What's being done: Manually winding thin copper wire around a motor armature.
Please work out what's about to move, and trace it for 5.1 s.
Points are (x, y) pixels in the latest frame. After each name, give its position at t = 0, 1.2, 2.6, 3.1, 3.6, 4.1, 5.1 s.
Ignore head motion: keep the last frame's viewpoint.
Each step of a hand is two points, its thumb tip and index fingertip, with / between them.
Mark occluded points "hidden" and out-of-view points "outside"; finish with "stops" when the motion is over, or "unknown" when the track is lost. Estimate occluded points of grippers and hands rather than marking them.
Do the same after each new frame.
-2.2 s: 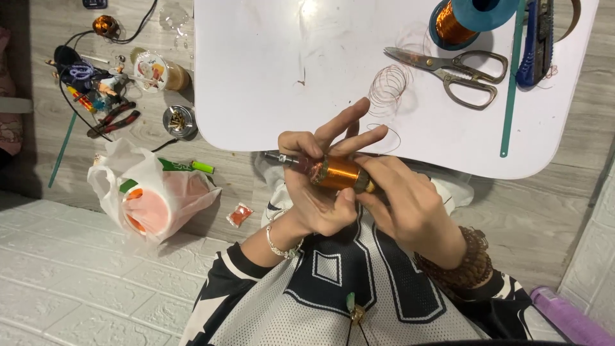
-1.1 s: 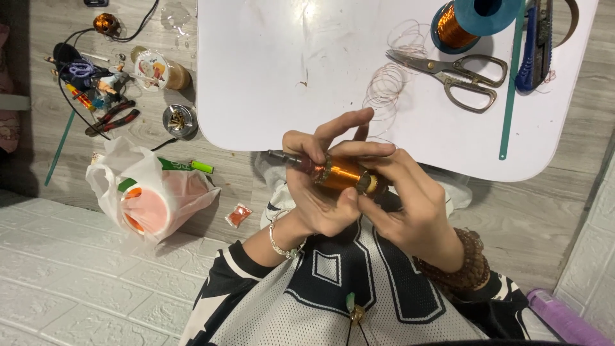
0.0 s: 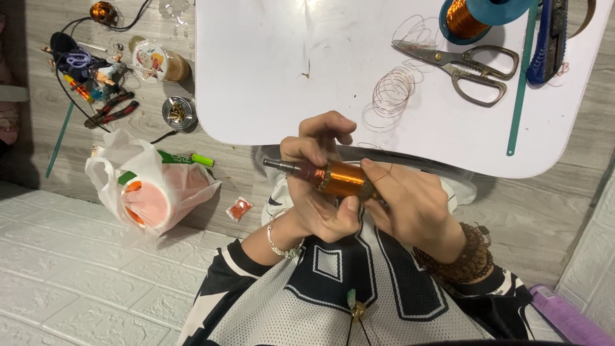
copper-wound motor armature: (342, 180) (348, 163) (348, 171) (345, 174) (341, 177) (332, 178) (339, 162)
loose coiled thin copper wire: (394, 91) (396, 100) (410, 99) (407, 100) (402, 102) (395, 98) (393, 95)
left hand: (351, 194)/(322, 160) (360, 179)/(335, 145) (360, 193)/(333, 155) (353, 188)/(330, 158) (351, 189)/(329, 160) (340, 193)/(316, 162) (348, 180)/(330, 142)
right hand: (364, 202)/(368, 164) (364, 189)/(386, 153) (375, 198)/(382, 163) (371, 202)/(380, 166) (364, 207)/(378, 171) (357, 201)/(369, 170) (354, 184)/(363, 155)

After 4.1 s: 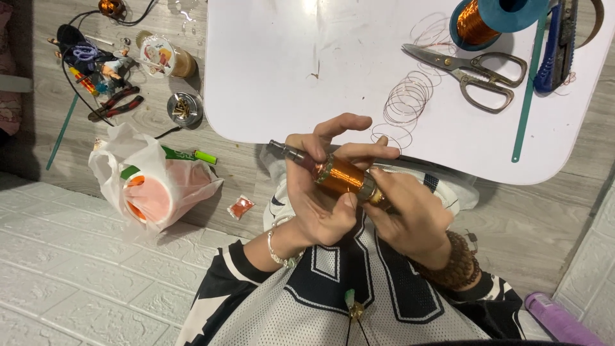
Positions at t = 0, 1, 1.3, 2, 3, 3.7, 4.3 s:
copper-wound motor armature: (343, 178) (352, 162) (355, 163) (364, 176) (349, 172) (337, 175) (343, 180)
loose coiled thin copper wire: (407, 101) (407, 97) (408, 100) (414, 104) (413, 112) (413, 115) (408, 111)
left hand: (354, 193)/(330, 161) (362, 179)/(344, 141) (370, 179)/(346, 144) (380, 194)/(356, 162) (366, 186)/(345, 145) (358, 189)/(323, 130) (363, 195)/(327, 163)
right hand: (365, 202)/(379, 171) (365, 185)/(374, 156) (374, 184)/(376, 157) (378, 192)/(386, 169) (368, 196)/(382, 179) (371, 205)/(366, 191) (362, 202)/(374, 175)

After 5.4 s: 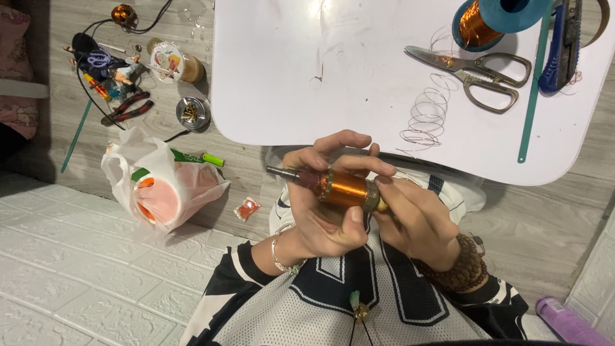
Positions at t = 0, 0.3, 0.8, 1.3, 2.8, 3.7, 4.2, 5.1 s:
copper-wound motor armature: (344, 189) (342, 186) (346, 184) (340, 189) (331, 187) (340, 161) (340, 160) (350, 156)
loose coiled thin copper wire: (428, 113) (426, 115) (407, 114) (426, 113) (422, 117) (408, 112) (415, 115) (418, 114)
left hand: (361, 203)/(331, 170) (358, 200)/(326, 168) (358, 195)/(326, 175) (356, 199)/(323, 175) (353, 200)/(316, 173) (355, 171)/(324, 148) (358, 177)/(319, 126) (360, 172)/(280, 131)
right hand: (376, 202)/(385, 185) (380, 201)/(382, 184) (364, 201)/(370, 182) (369, 200)/(378, 182) (371, 193)/(393, 219) (361, 182)/(358, 159) (367, 183)/(363, 162) (375, 184)/(370, 160)

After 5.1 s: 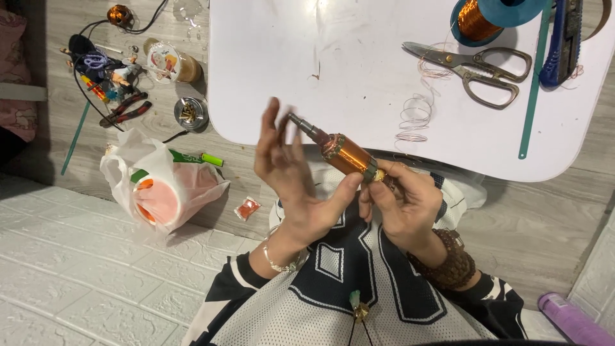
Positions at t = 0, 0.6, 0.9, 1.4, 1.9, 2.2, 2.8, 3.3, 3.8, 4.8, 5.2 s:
copper-wound motor armature: (348, 157) (354, 147) (355, 147) (364, 163) (366, 160) (368, 166) (373, 162) (374, 165) (365, 174) (344, 171) (345, 174)
loose coiled thin copper wire: (416, 113) (420, 114) (420, 115) (430, 110) (425, 109) (431, 112) (443, 119) (428, 117) (437, 127) (422, 117) (420, 122)
left hand: (358, 173)/(276, 133) (362, 164)/(368, 160) (368, 166)/(372, 163) (382, 181)/(364, 148) (382, 176)/(375, 143) (383, 188)/(379, 153) (381, 194)/(360, 115) (383, 186)/(384, 147) (378, 196)/(378, 152) (364, 192)/(349, 154) (356, 194)/(350, 158)
right hand: (373, 185)/(368, 161) (381, 180)/(370, 160) (382, 179)/(371, 166) (394, 180)/(385, 173) (377, 178)/(388, 145) (379, 189)/(392, 150) (377, 185)/(402, 153) (380, 182)/(402, 159) (372, 202)/(389, 170) (371, 196)/(369, 193) (377, 204)/(384, 184)

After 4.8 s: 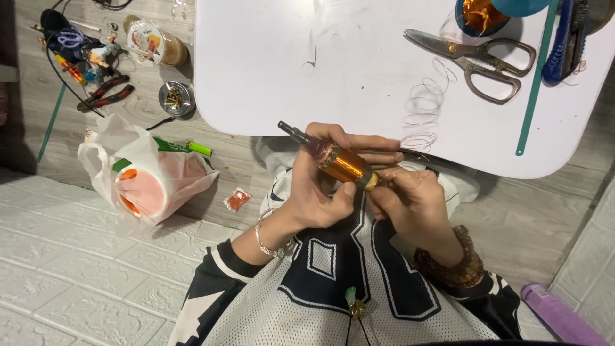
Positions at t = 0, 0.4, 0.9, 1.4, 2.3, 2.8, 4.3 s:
copper-wound motor armature: (342, 164) (344, 168) (344, 173) (340, 169) (336, 167) (329, 154) (331, 147)
loose coiled thin copper wire: (426, 108) (424, 113) (423, 114) (422, 111) (414, 104) (411, 94) (422, 86)
left hand: (365, 189)/(349, 148) (358, 193)/(351, 152) (356, 194)/(349, 154) (354, 191)/(347, 153) (351, 187)/(342, 152) (346, 171)/(338, 140) (348, 164)/(340, 126)
right hand: (369, 190)/(367, 188) (375, 199)/(383, 178) (369, 209)/(383, 191) (362, 206)/(382, 181) (362, 197)/(380, 178) (365, 191)/(374, 162) (368, 142)/(361, 142)

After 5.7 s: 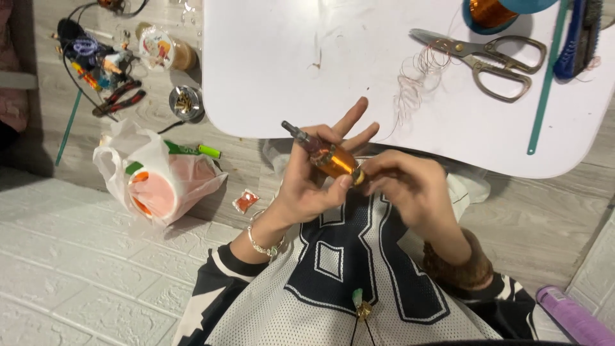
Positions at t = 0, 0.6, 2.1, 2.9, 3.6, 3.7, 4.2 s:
copper-wound motor armature: (333, 161) (355, 167) (371, 166) (374, 158) (368, 164) stops
loose coiled thin copper wire: (413, 86) (424, 94) (422, 95) (433, 93) (428, 94) (428, 94) (434, 94)
left hand: (358, 179)/(341, 142) (372, 186)/(376, 129) (376, 192)/(368, 135) (370, 182)/(308, 113) (376, 188)/(375, 136) (375, 184)/(373, 137) (375, 184)/(376, 143)
right hand: (379, 185)/(364, 174) (379, 167)/(353, 167) (400, 150)/(379, 198) (403, 156)/(371, 174) (393, 161)/(364, 165) (392, 161)/(364, 165) (390, 167)/(371, 177)

